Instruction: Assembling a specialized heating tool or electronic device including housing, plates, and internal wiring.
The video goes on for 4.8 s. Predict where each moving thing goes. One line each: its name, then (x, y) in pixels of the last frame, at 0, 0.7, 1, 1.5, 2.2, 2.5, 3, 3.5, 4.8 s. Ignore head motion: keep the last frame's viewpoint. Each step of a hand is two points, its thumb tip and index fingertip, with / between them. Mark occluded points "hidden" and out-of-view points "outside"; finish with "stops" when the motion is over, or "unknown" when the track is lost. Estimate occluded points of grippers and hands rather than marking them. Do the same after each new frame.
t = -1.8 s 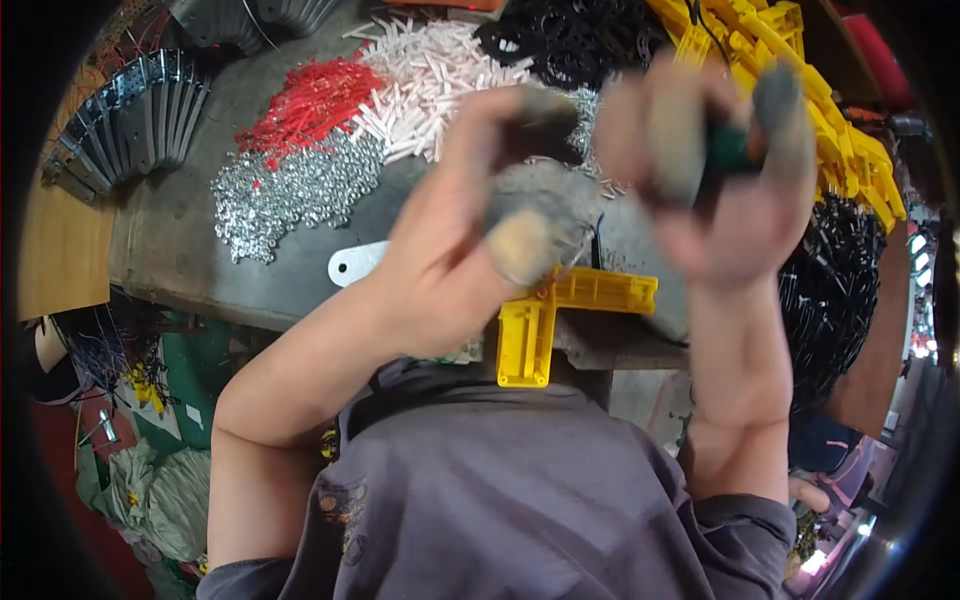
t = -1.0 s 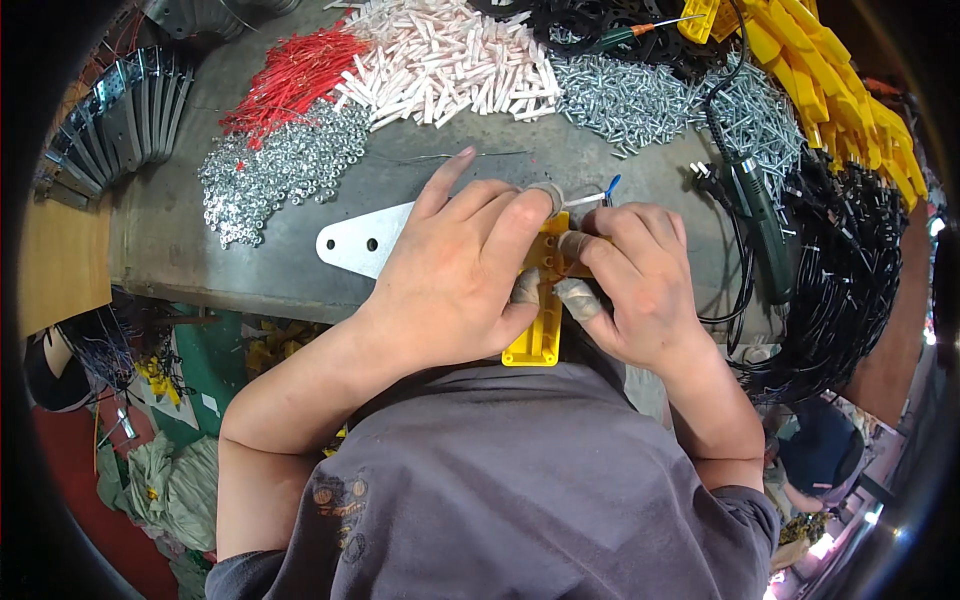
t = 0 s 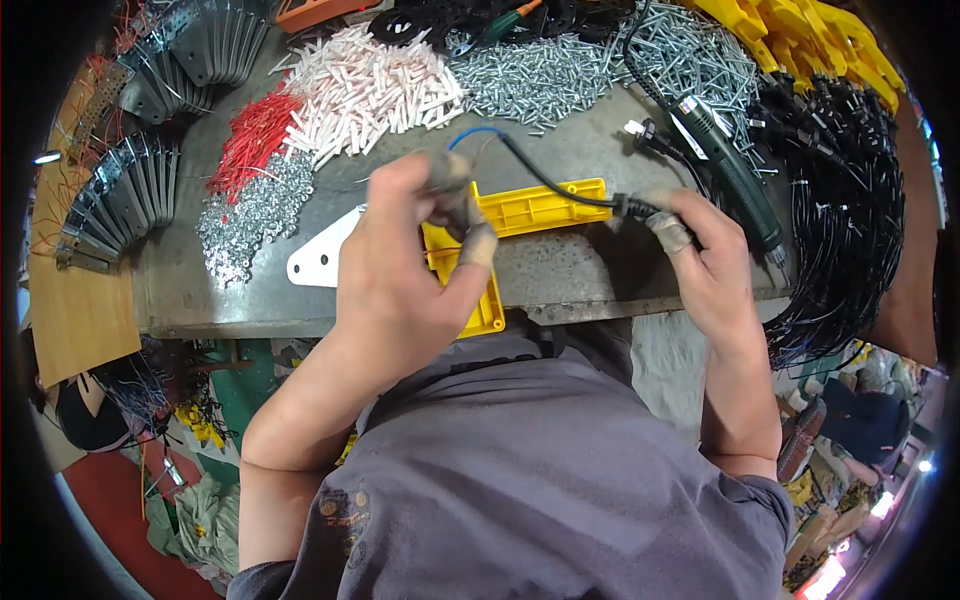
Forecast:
yellow heating tool with metal plate: (454, 232) (465, 231) (474, 237) (443, 231) (455, 232) (455, 232) (449, 232) (445, 227) (453, 226)
yellow plastic housing cover: hidden hidden hidden hidden hidden hidden hidden (849, 27) (528, 269)
black power cord with plug: (648, 213) (615, 206) (689, 223) (674, 224) (706, 251) stops
left hand: (480, 230)/(451, 166) (439, 239)/(451, 167) (443, 226)/(459, 144) (497, 371)/(501, 298) (480, 338)/(511, 298) (477, 335)/(510, 294) (479, 337)/(507, 294) (470, 339)/(502, 291) (490, 335)/(517, 292)
right hand: (659, 229)/(650, 195) (631, 213)/(616, 172) (532, 215)/(513, 192) (499, 227)/(466, 215) (518, 249)/(480, 225) (727, 39)/(732, 21) (734, 38)/(752, 35) unknown

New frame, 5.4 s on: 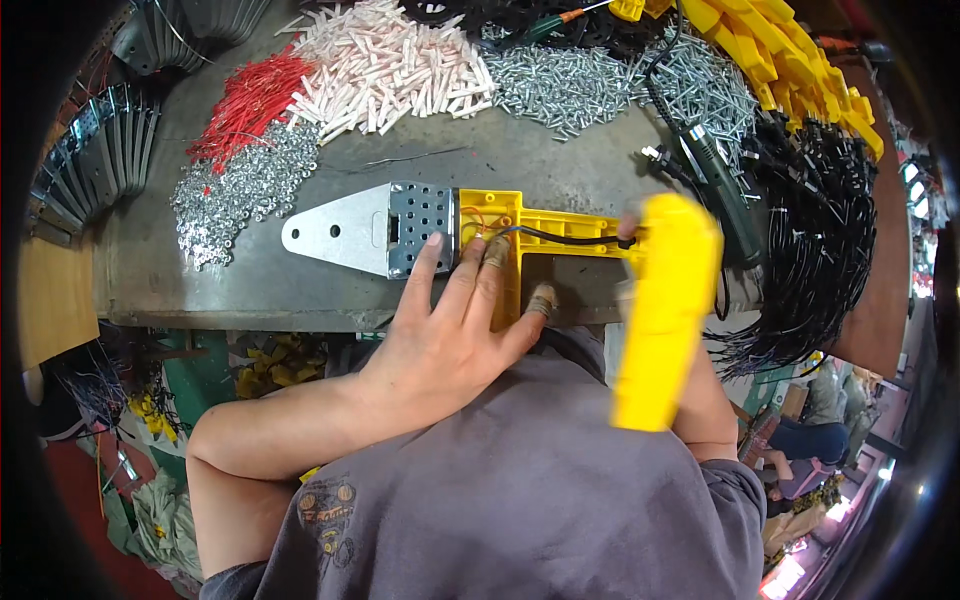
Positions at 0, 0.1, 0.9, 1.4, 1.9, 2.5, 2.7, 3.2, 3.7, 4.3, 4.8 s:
yellow heating tool with metal plate: (477, 225) (466, 223) (403, 203) (505, 248) stops
yellow plastic housing cover: (667, 300) (534, 270) (510, 269) (516, 261) (507, 260) stops
left hand: (498, 330)/(528, 293) (497, 338)/(527, 303) (463, 296)/(543, 276) (494, 331)/(541, 259) (518, 250)/(543, 164) (527, 101)/(547, 94) (514, 105)/(555, 89) (514, 100)/(541, 78) (478, 316)/(502, 289) (473, 372)/(490, 336) (442, 365)/(465, 338)
right hand: (593, 276)/(618, 199) (553, 269)/(573, 191) (550, 252)/(550, 199) (569, 236)/(551, 193) (585, 149)/(573, 106) (550, 352)/(531, 311) (543, 349)/(522, 302) (599, 132)/(581, 89) (598, 150)/(579, 106) (609, 206)/(611, 173) (573, 131)/(560, 90)

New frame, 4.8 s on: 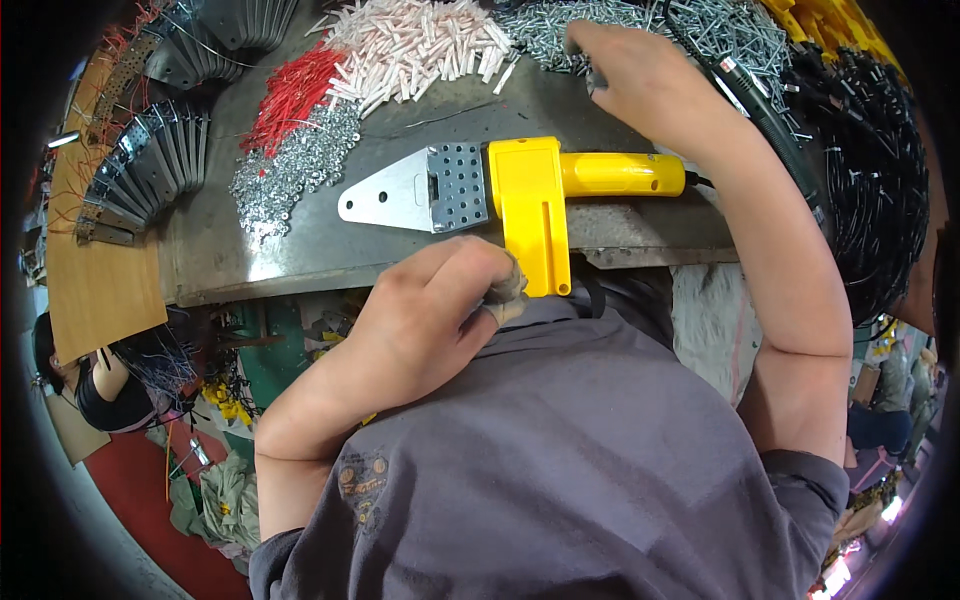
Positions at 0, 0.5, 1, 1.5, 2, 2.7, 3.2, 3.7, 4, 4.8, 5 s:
yellow heating tool with metal plate: (510, 183) (510, 183) (510, 183) (510, 183) (510, 183) (510, 183) (519, 184) (519, 195) (529, 205) (528, 173) (534, 176)
yellow plastic housing cover: (535, 198) (535, 198) (535, 198) (535, 198) (535, 198) (535, 198) (533, 207) (530, 216) (535, 218) (543, 209) (549, 211)
dark green electric screwdriver: (765, 120) (765, 120) (765, 120) (765, 120) (765, 120) (765, 120) (765, 120) (765, 120) (761, 114) (853, 140) (817, 117)
long silver screw: hidden hidden hidden hidden hidden (649, 110) (586, 190) hidden hidden hidden hidden
long silver screw: hidden hidden hidden hidden hidden (629, 112) (601, 120) hidden hidden hidden hidden
left hand: (485, 310)/(501, 276) (532, 196)/(540, 141) (577, 95)/(606, 80) (526, 128)/(558, 81) (501, 142)/(532, 92) (629, 96)/(625, 7) (586, 136)/(611, 96) (585, 149)/(605, 135) (583, 174)/(587, 133) (511, 322)/(573, 235) (537, 307)/(583, 230)
right hand: (601, 79)/(576, 40) (664, 209)/(669, 188) (659, 206)/(676, 189) (722, 27)/(717, 1) (760, 16)/outside (669, 80)/(668, 26) (634, 218)/(629, 199) (584, 229)/(569, 194) (756, 157)/(769, 115) (882, 158)/(839, 67) (816, 155)/(767, 54)

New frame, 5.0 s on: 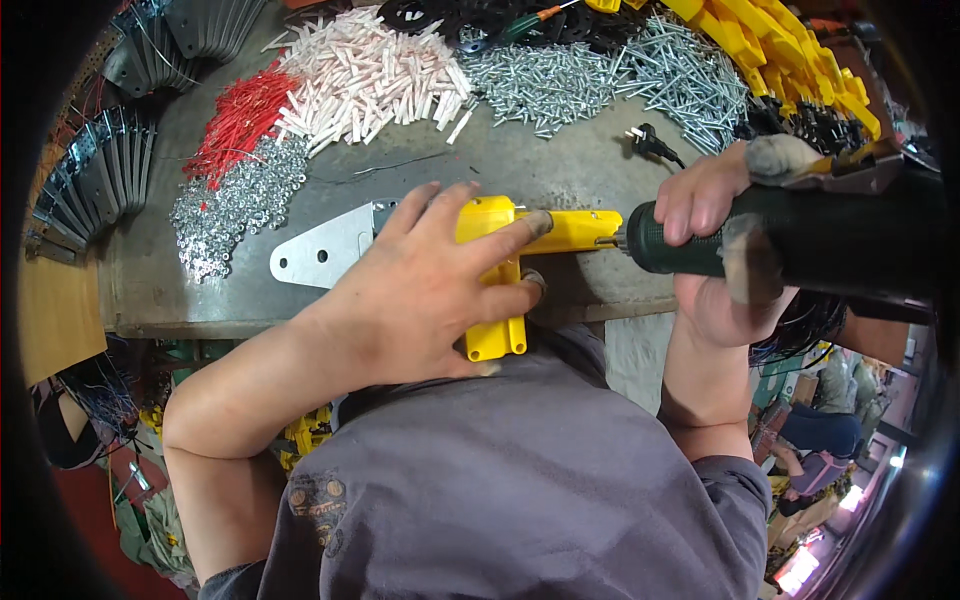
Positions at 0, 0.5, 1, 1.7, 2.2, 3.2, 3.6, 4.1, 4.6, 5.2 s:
yellow heating tool with metal plate: (483, 232) (486, 232) (489, 229) (528, 177) (529, 174) (546, 219) (544, 229) (526, 247) (503, 263) (509, 265)
yellow plastic housing cover: (495, 267) (500, 266) (504, 270) (546, 203) (550, 204) (564, 253) (565, 261) (551, 272) (527, 283) (531, 282)
dark green electric screwdriver: (787, 240) (784, 223) (770, 180) (749, 372) (741, 453) (773, 149) (652, 85) (798, 150) (725, 214) (719, 219)
left hand: (480, 360)/(528, 289) (496, 350)/(517, 285) (504, 353)/(520, 290) (532, 285)/(561, 220) (511, 277)/(570, 218) (538, 345)/(586, 280) (547, 351)/(580, 280) (548, 371)/(583, 322) (470, 309)/(472, 215) (474, 308)/(474, 221)
right hand: (775, 264)/(746, 150) (791, 279)/(750, 160) (778, 218)/(702, 118) (673, 346)/(665, 277) (685, 477)/(671, 286) (798, 177)/(677, 73) (587, 153)/(532, 51) unknown

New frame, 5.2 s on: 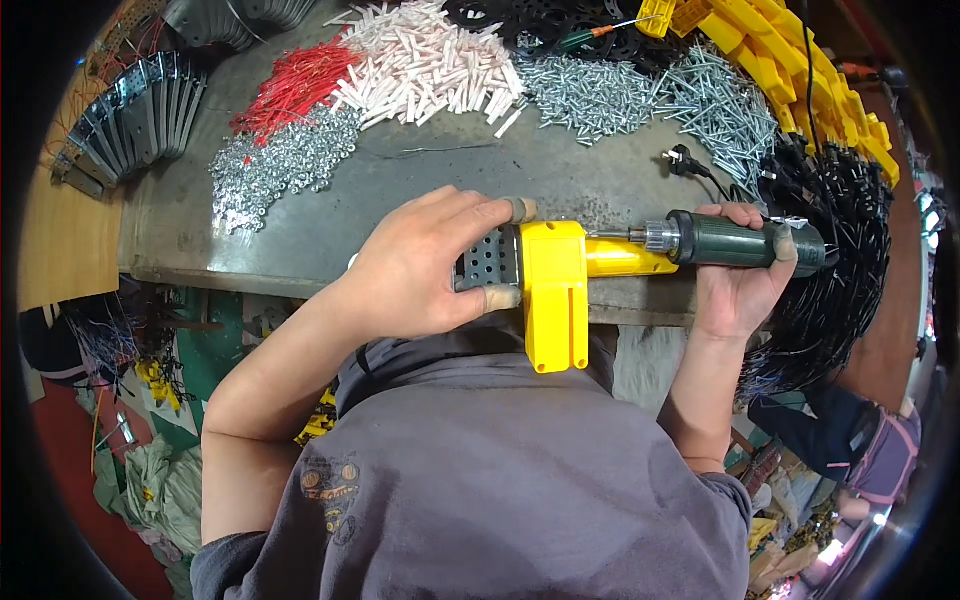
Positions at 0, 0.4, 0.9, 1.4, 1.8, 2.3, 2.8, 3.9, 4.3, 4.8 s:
dark green electric screwdriver: (738, 243) (725, 237) (729, 234) (729, 234) (723, 236) (727, 233) (752, 235) (723, 271) (722, 273) (719, 284)
left hand: (500, 296)/(512, 212) (500, 286)/(518, 211) (314, 193)/(314, 156) (478, 247)/(484, 188) (491, 247)/(512, 189) (482, 251)/(494, 223) (418, 214)/(418, 180) (471, 282)/(499, 254) (468, 278)/(473, 266) (473, 281)/(478, 268)
right hand: (793, 244)/(765, 218) (787, 233)/(754, 208) (789, 232)/(757, 204) (789, 231)/(758, 206) (791, 245)/(756, 213) (793, 244)/(761, 213) (813, 244)/(785, 211) (787, 270)/(754, 243) (784, 271)/(752, 244) (784, 285)/(748, 256)

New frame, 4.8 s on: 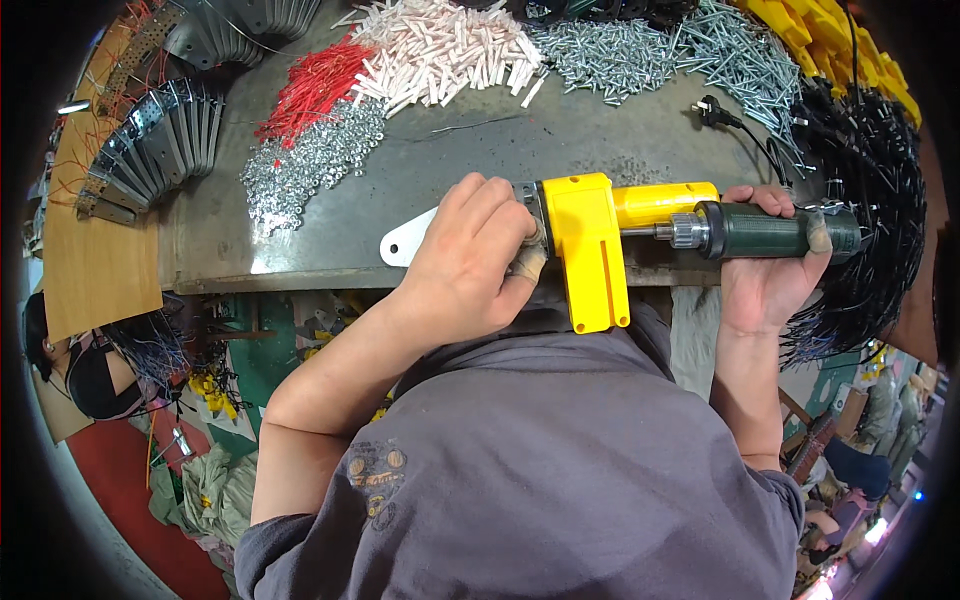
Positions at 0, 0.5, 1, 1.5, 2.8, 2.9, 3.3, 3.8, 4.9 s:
yellow heating tool with metal plate: (567, 217) (545, 213) (506, 226) (388, 150) (391, 124) (391, 124) (391, 124) (387, 124) (409, 138)
yellow plastic housing cover: (588, 235) (570, 230) (528, 244) (384, 122) (384, 93) (384, 93) (384, 93) (378, 98) (401, 105)
dark green electric screwdriver: (768, 231) (825, 166) hidden hidden (799, 208) (799, 208) (799, 208) (799, 208) hidden
black power cord with plug: (753, 138) (753, 138) (762, 214) outside hidden hidden hidden hidden outside
sheet of green dot stickers: (462, 289) (462, 289) (462, 289) (462, 289) (459, 306) (462, 304) (461, 295) (478, 303) (478, 303)
left hand: (521, 252)/(524, 237) (503, 265)/(497, 181) (428, 266)/(408, 210) (373, 246)/(327, 198) (460, 340)/(414, 255) (468, 333)/(423, 250) (470, 315)/(424, 252) (395, 244)/(355, 198) (405, 195)/(345, 144)
right hand: (831, 232)/(792, 204) (817, 197)/(832, 185) (733, 86)/(737, 51) outside (502, 323)/(460, 296) (506, 321)/(466, 293) (508, 317)/(470, 298) (459, 110)/(415, 58) outside

